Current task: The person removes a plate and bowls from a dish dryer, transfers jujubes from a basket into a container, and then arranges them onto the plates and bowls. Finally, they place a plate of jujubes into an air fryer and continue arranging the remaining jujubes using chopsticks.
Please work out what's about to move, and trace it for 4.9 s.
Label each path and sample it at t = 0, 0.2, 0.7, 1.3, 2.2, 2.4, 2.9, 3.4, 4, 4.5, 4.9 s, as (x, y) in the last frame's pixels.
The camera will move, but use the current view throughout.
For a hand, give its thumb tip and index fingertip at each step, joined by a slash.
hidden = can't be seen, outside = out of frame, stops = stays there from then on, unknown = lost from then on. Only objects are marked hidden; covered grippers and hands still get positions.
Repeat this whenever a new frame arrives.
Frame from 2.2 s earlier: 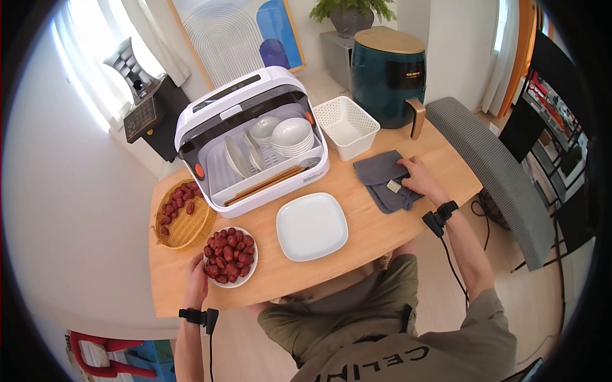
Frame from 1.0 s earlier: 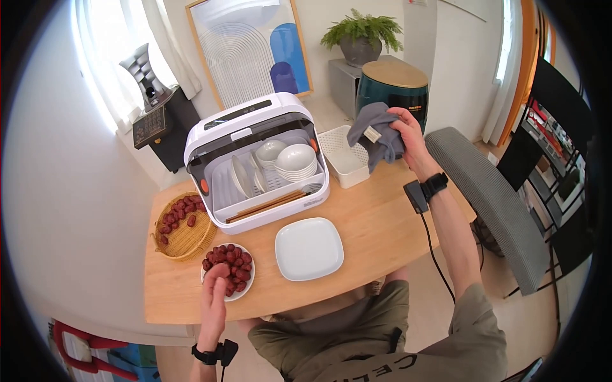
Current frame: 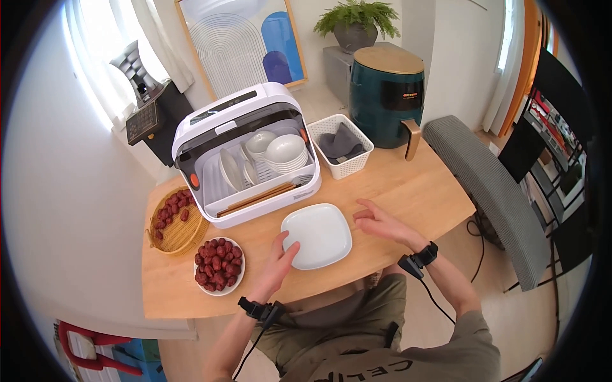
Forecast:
white square plate: (317, 236) (338, 228) (367, 225) stops
left hand: (297, 244)/(288, 233) (321, 238)/(314, 228) (349, 242)/(341, 227) (342, 233)/(334, 216) (335, 248)/(324, 212) (327, 249)/(318, 222) (314, 247)/(309, 236) (315, 244)/(312, 239) stops
right hand: (361, 223)/(358, 203) (370, 219)/(367, 199) (395, 213)/(393, 197) (387, 204)/(387, 190) (367, 183)/(365, 173) (317, 174)/(316, 160) (254, 155)/(265, 126) (252, 158)/(263, 126) (252, 159)/(266, 131) (247, 151)/(262, 137) (236, 145)/(243, 130)

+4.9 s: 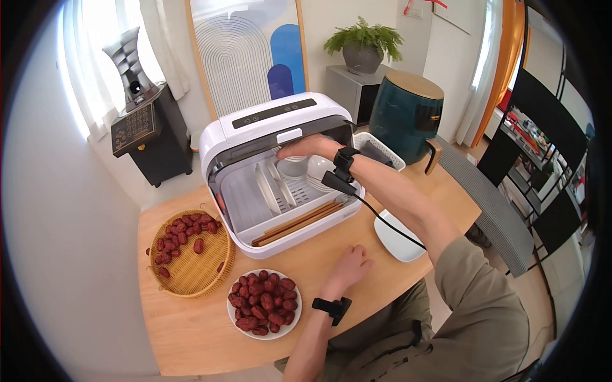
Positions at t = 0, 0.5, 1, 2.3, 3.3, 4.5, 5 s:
white square plate: (399, 236) (399, 236) (399, 236) (406, 239) (407, 237) (400, 224) (402, 223)
small white dish: hidden (359, 171) (406, 189) (384, 194) (384, 191) (382, 183) (383, 180)
small white dish: hidden (360, 169) (407, 187) (383, 192) (383, 190) (382, 181) (383, 178)
small white dish: hidden (363, 166) (408, 184) (384, 191) (384, 188) (383, 180) (384, 177)
small white dish: (292, 158) (365, 163) (409, 182) (383, 189) (383, 186) (382, 178) (382, 176)
left hand: (371, 261)/(363, 254) (371, 258)/(363, 249) (385, 239)/(377, 224) (395, 243)/(381, 229) (391, 237)/(387, 242) (379, 222)/(377, 226) (382, 220)/(377, 224)
right hand: (280, 159)/(281, 144) (370, 188)/(369, 153) (410, 200)/(411, 174) (387, 204)/(397, 180) (388, 201)/(395, 178) (384, 193)/(392, 170) (385, 189)/(395, 165)

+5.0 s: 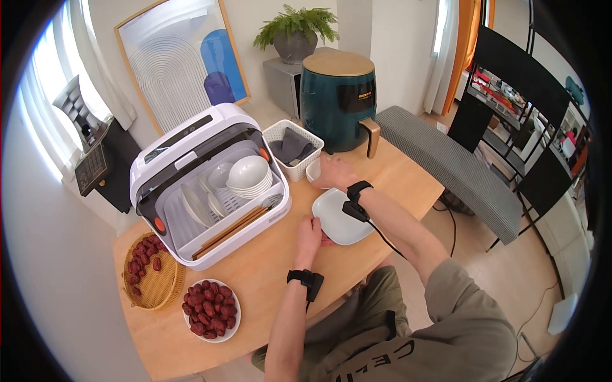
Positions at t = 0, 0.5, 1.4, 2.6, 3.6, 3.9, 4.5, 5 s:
white square plate: (343, 216) (343, 217) (352, 211) (361, 209) stops
small white dish: (315, 174) (309, 173) (321, 172) (331, 173) stops
small white dish: (315, 172) (309, 171) (321, 171) (307, 232) (307, 239) (306, 234) (309, 230) (310, 230)
small white dish: (316, 170) (309, 169) (322, 169) (307, 230) (307, 224) (312, 221) (365, 192) (387, 226)
small white dish: (316, 169) (309, 168) (322, 167) (307, 227) (308, 219) (315, 218) (369, 188) (390, 222)
left hand: (316, 217)/(316, 221) (315, 219)/(316, 223) (327, 212)/(325, 214) (280, 224)/(287, 229) (282, 226)/(293, 234) (285, 227)/(292, 232) (303, 235)/(284, 231) (355, 249)/(338, 225)
right hand: (317, 184)/(328, 155) (312, 184)/(323, 159) (324, 184)/(332, 157) (308, 248)/(312, 210) (310, 241)/(320, 211) (315, 238)/(324, 215) (365, 208)/(371, 182) (389, 243)/(393, 208)

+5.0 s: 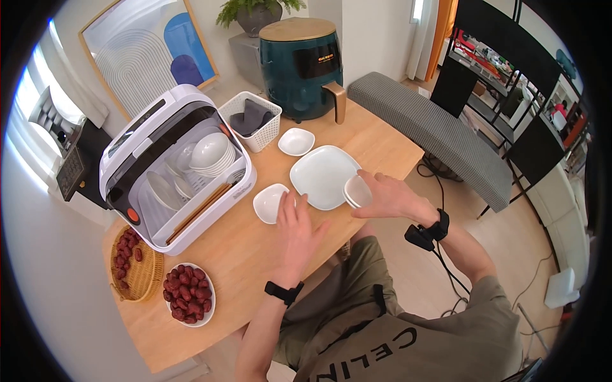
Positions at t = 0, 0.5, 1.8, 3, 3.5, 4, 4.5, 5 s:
small white dish: (357, 194) (357, 207) (352, 204) (349, 204) (348, 203) (346, 205) stops
small white dish: (360, 190) (359, 205) (353, 201) (350, 201) (350, 200) (347, 202) stops
left hand: (323, 221)/(302, 196) (336, 210)/(319, 187) (328, 201)/(305, 182) (283, 144)/(268, 140) (280, 145)/(264, 138) (287, 145)/(283, 149) (283, 147)/(274, 145) (290, 153)/(278, 148)
right hand: (359, 213)/(363, 174) (359, 229)/(364, 185) (355, 223)/(358, 182) (351, 224)/(354, 180) (350, 223)/(354, 178) (347, 226)/(351, 180) stops

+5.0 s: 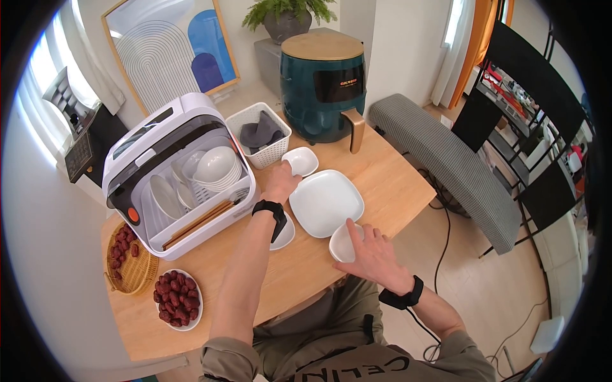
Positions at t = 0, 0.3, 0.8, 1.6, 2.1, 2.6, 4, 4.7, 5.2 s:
small white dish: (345, 243) (346, 241) (345, 240) (358, 235) (360, 230) (380, 184) (374, 177) stops
left hand: (298, 177)/(287, 169) (298, 176)/(287, 168) (295, 179)/(282, 165) (349, 277)/(333, 236) (353, 271)/(339, 233) (353, 273)/(342, 234) (350, 268)/(334, 227) (334, 283)/(318, 256) (347, 275)/(333, 247)
right hand: (340, 267)/(353, 221) (341, 266)/(354, 220) (339, 262)/(355, 218) (351, 251)/(365, 216) (353, 245)/(365, 215) (371, 203)/(388, 172) (385, 202)/(397, 170) (361, 273)/(363, 223) (359, 273)/(355, 225)

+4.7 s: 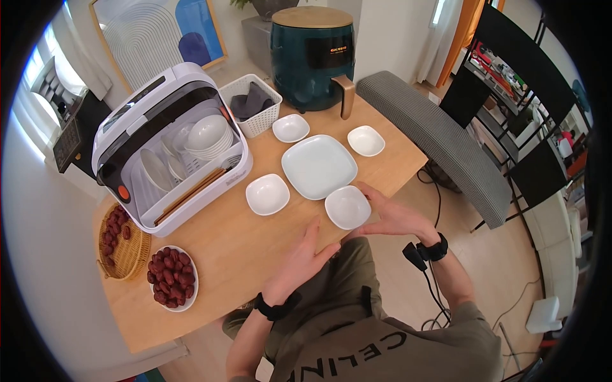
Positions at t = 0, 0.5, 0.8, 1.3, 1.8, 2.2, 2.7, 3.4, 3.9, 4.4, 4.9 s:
left hand: (333, 245)/(315, 218) (346, 236)/(330, 208) (348, 235)/(330, 204) (311, 241)/(288, 211) (240, 261)/(229, 257) (239, 260)/(229, 256) (243, 255)/(233, 248) stops
right hand: (360, 232)/(359, 183) (358, 233)/(351, 184) (361, 227)/(351, 185) (370, 206)/(358, 170) (249, 200)/(236, 184) (185, 199)/(180, 198) (180, 198)/(180, 200) (179, 206)/(181, 203) (180, 207)/(181, 201) (177, 209)/(180, 203) (176, 211)/(181, 203)

